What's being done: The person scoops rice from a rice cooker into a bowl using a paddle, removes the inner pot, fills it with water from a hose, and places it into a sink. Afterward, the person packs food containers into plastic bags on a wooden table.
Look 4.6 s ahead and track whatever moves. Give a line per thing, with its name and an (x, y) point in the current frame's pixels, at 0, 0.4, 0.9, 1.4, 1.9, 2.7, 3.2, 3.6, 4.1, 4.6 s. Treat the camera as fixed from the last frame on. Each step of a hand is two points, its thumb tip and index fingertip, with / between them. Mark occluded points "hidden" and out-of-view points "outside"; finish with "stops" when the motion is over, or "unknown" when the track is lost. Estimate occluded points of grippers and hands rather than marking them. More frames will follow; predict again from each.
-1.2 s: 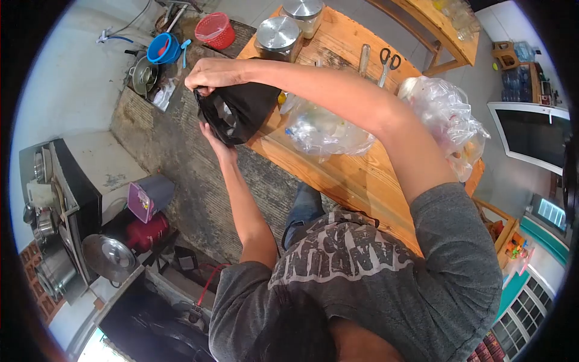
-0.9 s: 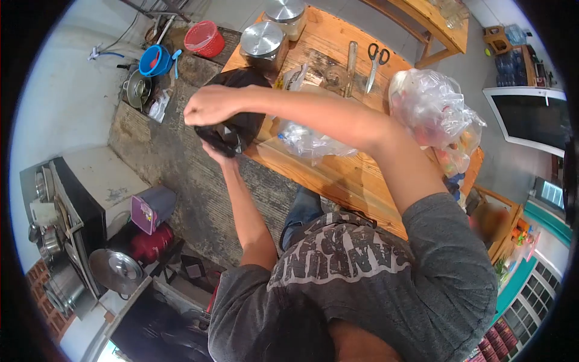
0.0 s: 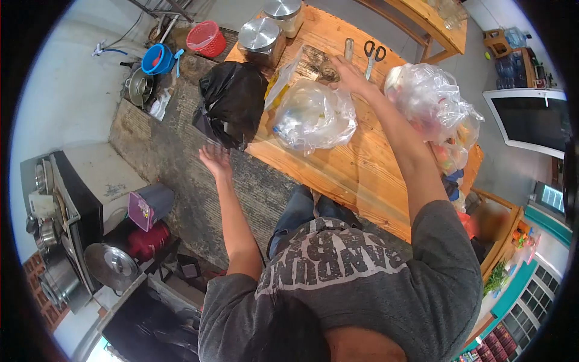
drinking glass with a spoon in it: (337, 74) (356, 64) (338, 154) (144, 167) (122, 62) outside outside outside (405, 3) hidden
left hand: (200, 151)/(206, 145) (248, 233)/(243, 232) (205, 239)/(206, 237) (170, 213)/(172, 212) (144, 187)/(145, 188) (169, 34)/(170, 34) (177, 24)/(179, 24) outside outside outside
right hand: (332, 86)/(329, 58) (355, 76)/(362, 46) (335, 176)/(350, 132) (147, 186)/(142, 144) (117, 75)/(129, 46) outside outside outside outside/(412, 4) (390, 3)/(405, 9)

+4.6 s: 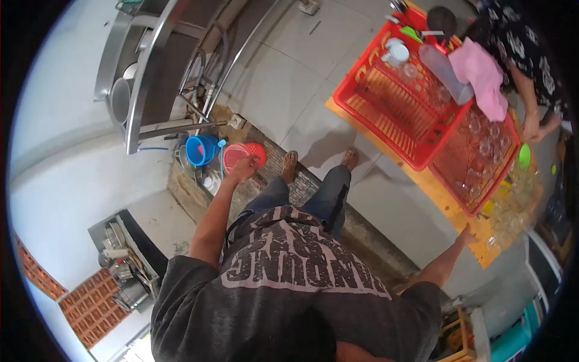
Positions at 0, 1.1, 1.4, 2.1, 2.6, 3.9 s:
left hand: (257, 165)/(257, 162) (146, 224)/(143, 219) (166, 240)/(170, 237) (172, 319)/(173, 318) (187, 328)/(190, 328) (267, 342)/(268, 339)
right hand: (469, 221)/(478, 233) (146, 221)/(151, 232) (127, 252)/(131, 254) (176, 230)/(175, 228) (182, 274)/(184, 273) outside

